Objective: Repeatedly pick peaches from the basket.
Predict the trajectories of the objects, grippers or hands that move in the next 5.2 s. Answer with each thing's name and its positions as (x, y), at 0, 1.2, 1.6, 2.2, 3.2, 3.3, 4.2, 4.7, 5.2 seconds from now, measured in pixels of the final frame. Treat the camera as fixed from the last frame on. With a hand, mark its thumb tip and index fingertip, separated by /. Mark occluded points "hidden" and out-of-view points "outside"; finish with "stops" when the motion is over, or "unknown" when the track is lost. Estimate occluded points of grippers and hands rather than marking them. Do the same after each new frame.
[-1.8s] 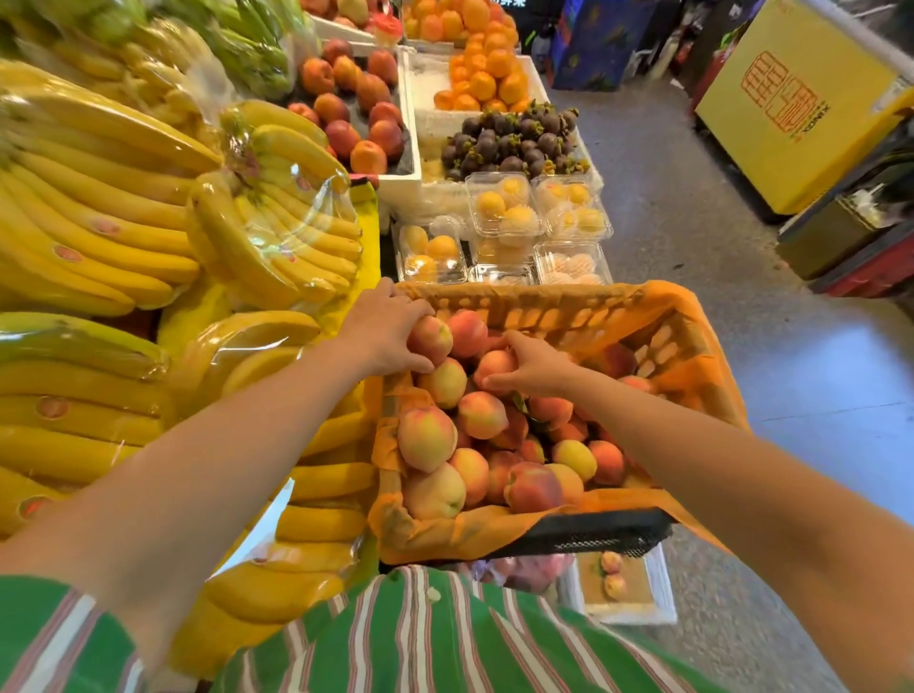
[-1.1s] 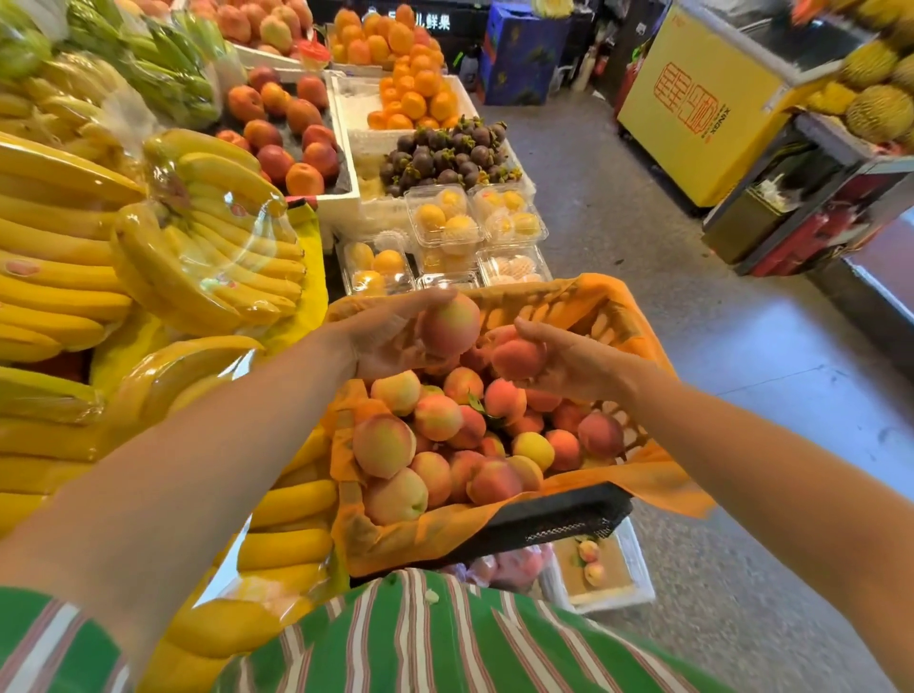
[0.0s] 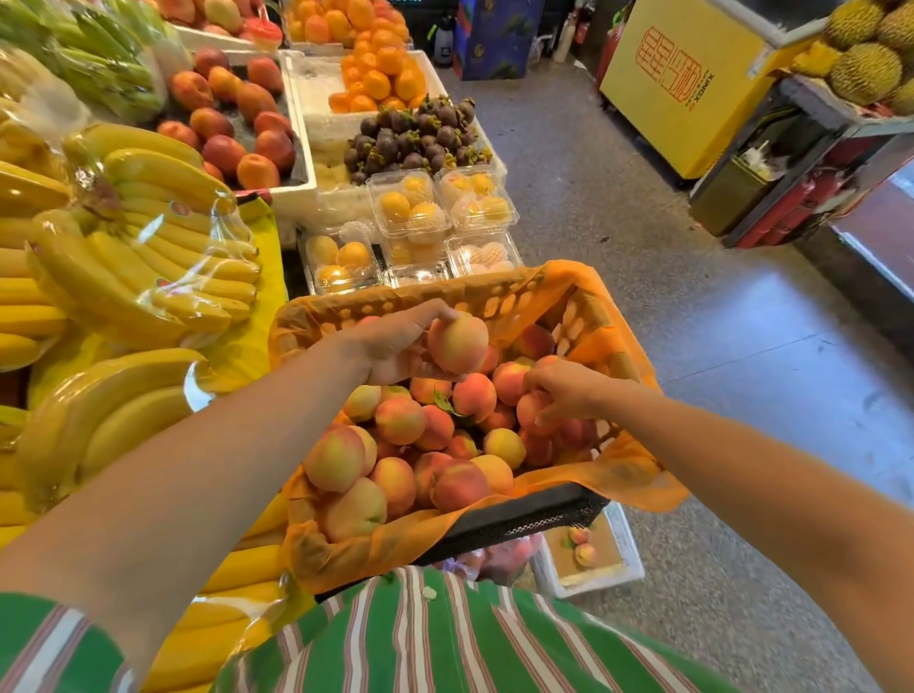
pink-red peach: (457, 343) (377, 349) (370, 339) stops
large yellow-pink peach: (334, 459) (334, 459) (334, 459) (337, 457) (419, 340) (426, 338) (455, 350) (476, 341) (571, 441)
yellow-orange peach: (400, 420) (400, 420) (400, 420) (397, 419) (512, 366) (525, 368) (553, 376) (561, 392) (561, 392)
left hand: (463, 321)/(465, 328) (408, 318)/(417, 282) (387, 319)/(397, 310) (345, 492)/(349, 422) (437, 318)/(447, 321) (441, 314)/(451, 316) (474, 319)/(476, 352) (479, 312)/(495, 341) (484, 413)/(474, 419)
right hand: (537, 419)/(532, 396) (515, 348)/(520, 320) (471, 346)/(468, 332) (397, 446)/(388, 396) (515, 372)/(495, 350) (532, 375)/(507, 352) (564, 387)/(563, 368) (517, 345)/(510, 325) (572, 453)/(563, 423)

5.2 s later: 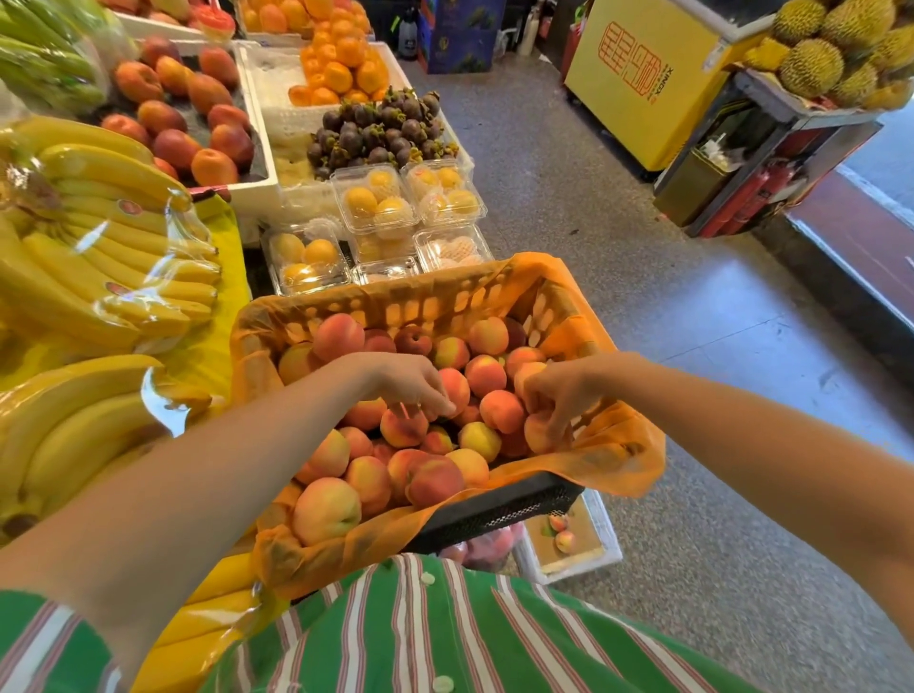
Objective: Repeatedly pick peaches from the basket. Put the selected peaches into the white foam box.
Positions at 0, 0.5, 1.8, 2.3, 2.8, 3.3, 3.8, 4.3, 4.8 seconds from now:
large yellow-pink peach: (544, 430) (527, 450) stops
dark red blemished peach: (433, 481) (441, 479) (399, 357) (398, 373) (412, 381) (626, 426) (808, 540) (675, 549) (596, 538)
left hand: (457, 406)/(447, 413) (443, 502)/(452, 452) (402, 326)/(402, 345) (406, 340)/(408, 365) (413, 350)/(409, 376) (607, 397)/(584, 421) (758, 547)/(748, 537) (622, 553)/(620, 545) (550, 553)/(548, 536)
right hand: (545, 442)/(536, 413) (504, 421)/(496, 414) (461, 361)/(461, 371) (462, 409)/(452, 377) (442, 395)/(434, 345) (613, 452)/(611, 394) (795, 563)/(791, 514) (665, 562)/(672, 535) (589, 546)/(597, 528)

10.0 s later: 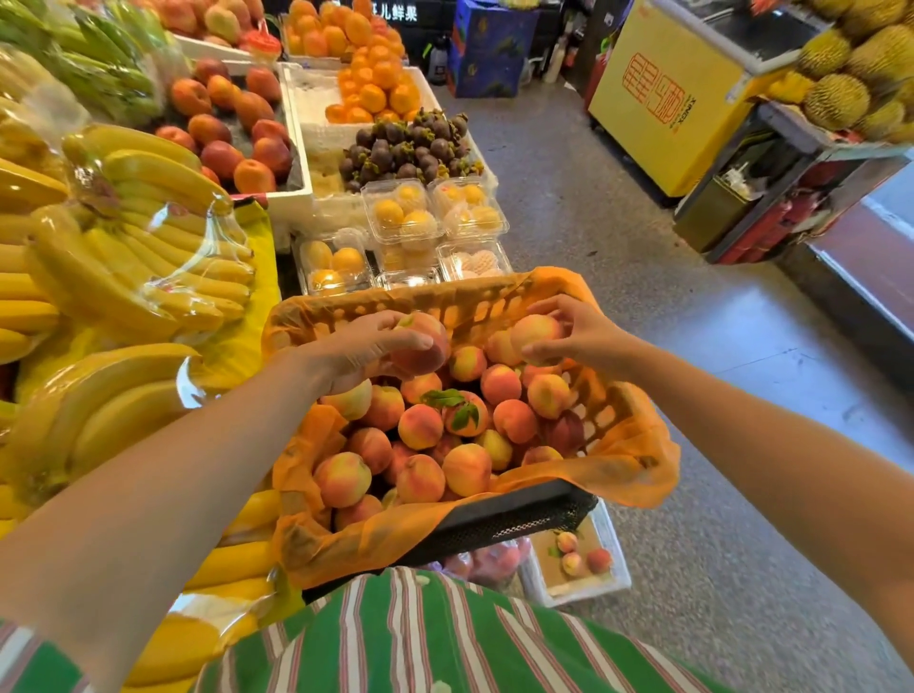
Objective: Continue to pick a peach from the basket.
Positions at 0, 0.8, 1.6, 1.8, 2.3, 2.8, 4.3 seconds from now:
peach with green leaves: (466, 414) (466, 414) (466, 414) (466, 414) (460, 413) (464, 414) (515, 384)
large pale green-pink peach: (418, 343) (452, 346) (504, 359) (503, 355) (474, 379) stops
pale yellow blushed peach: (348, 397) (348, 397) (348, 397) (348, 397) (356, 393) (356, 398) (429, 370)
left hand: (439, 343)/(430, 329) (477, 346)/(465, 330) (514, 358)/(508, 325) (504, 366)/(498, 329) (367, 385)/(371, 367) (364, 412)/(364, 361) (443, 351)/(456, 345)
right hand: (522, 349)/(529, 314) (542, 328)/(535, 312) (566, 371)/(575, 325) (563, 366)/(569, 320) (454, 415)/(443, 394) (456, 409)/(458, 385) (517, 344)/(492, 366)

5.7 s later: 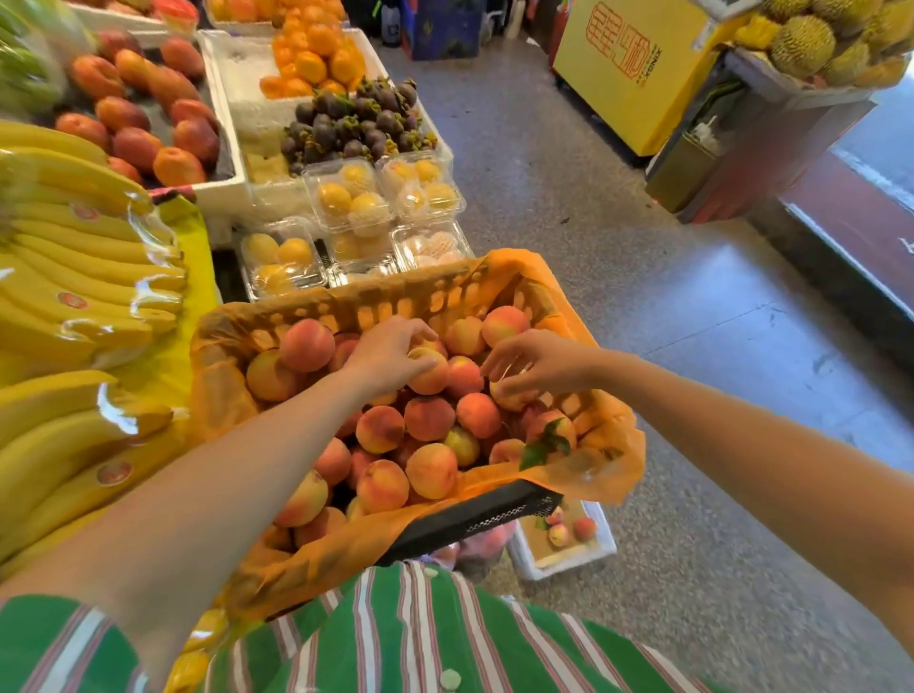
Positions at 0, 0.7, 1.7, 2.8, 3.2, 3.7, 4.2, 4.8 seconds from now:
pink-red peach: (306, 344) (302, 344) (259, 365) (329, 369) (354, 356) (376, 345) (392, 335) (458, 317)
yellow-green and red peach: (380, 429) (380, 429) (377, 430) (416, 378) (455, 350) (472, 340) (443, 327) (455, 350)
left hand: (439, 359)/(434, 341) (250, 410)/(223, 349) (281, 369)/(260, 345) (330, 342)/(353, 327) (351, 324)/(379, 336) (388, 317)/(393, 327) (412, 318)/(381, 322) (474, 309)/(448, 298)
right hand: (490, 390)/(482, 374) (301, 370)/(322, 323) (376, 447)/(355, 416) (404, 348)/(393, 384) (450, 339)/(429, 340) (465, 363)/(464, 320) (438, 342)/(442, 305) (450, 342)/(452, 291)

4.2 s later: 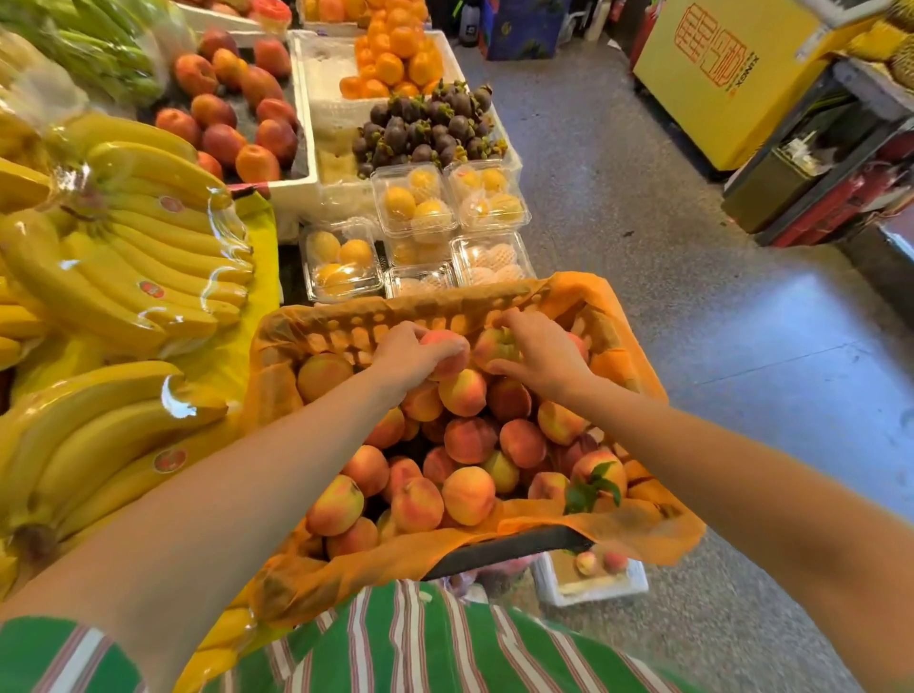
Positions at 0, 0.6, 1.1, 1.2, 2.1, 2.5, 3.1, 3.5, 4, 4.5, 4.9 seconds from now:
pink-red peach: (444, 353) (514, 343) (543, 318) (539, 316) (528, 327) stops
yellow-green and red peach: (496, 349) (507, 377) (512, 367) (510, 366) (504, 368) (504, 368) (504, 368) (504, 368) (504, 368) (504, 368) hidden
coral-pink peach: (364, 470) (364, 470) (364, 470) (364, 470) (364, 470) (364, 470) (374, 452) (335, 421) (281, 411) (304, 382) (382, 384)
yellow peach with red patch: (333, 504) (333, 504) (333, 504) (333, 504) (333, 504) (333, 504) (333, 504) (333, 504) (362, 484) (397, 411) (485, 423)
left hand: (466, 338)/(433, 337) (532, 337)/(505, 320) (511, 390)/(513, 369) (506, 387)/(510, 363) (376, 419)/(379, 406) (304, 442)/(304, 424) (306, 442)/(310, 420) (354, 461)/(341, 383) (303, 445)/(285, 372) (336, 409)/(302, 349) (399, 416)/(391, 359)
right hand: (490, 364)/(497, 325) (504, 369)/(510, 314) (532, 341)/(548, 292) (530, 340)/(547, 292) (436, 424)/(429, 406) (363, 496)/(339, 452) (376, 473)/(369, 421) (352, 391)/(354, 433) (370, 495)/(347, 443) (411, 370)/(386, 409) (488, 371)/(446, 400)

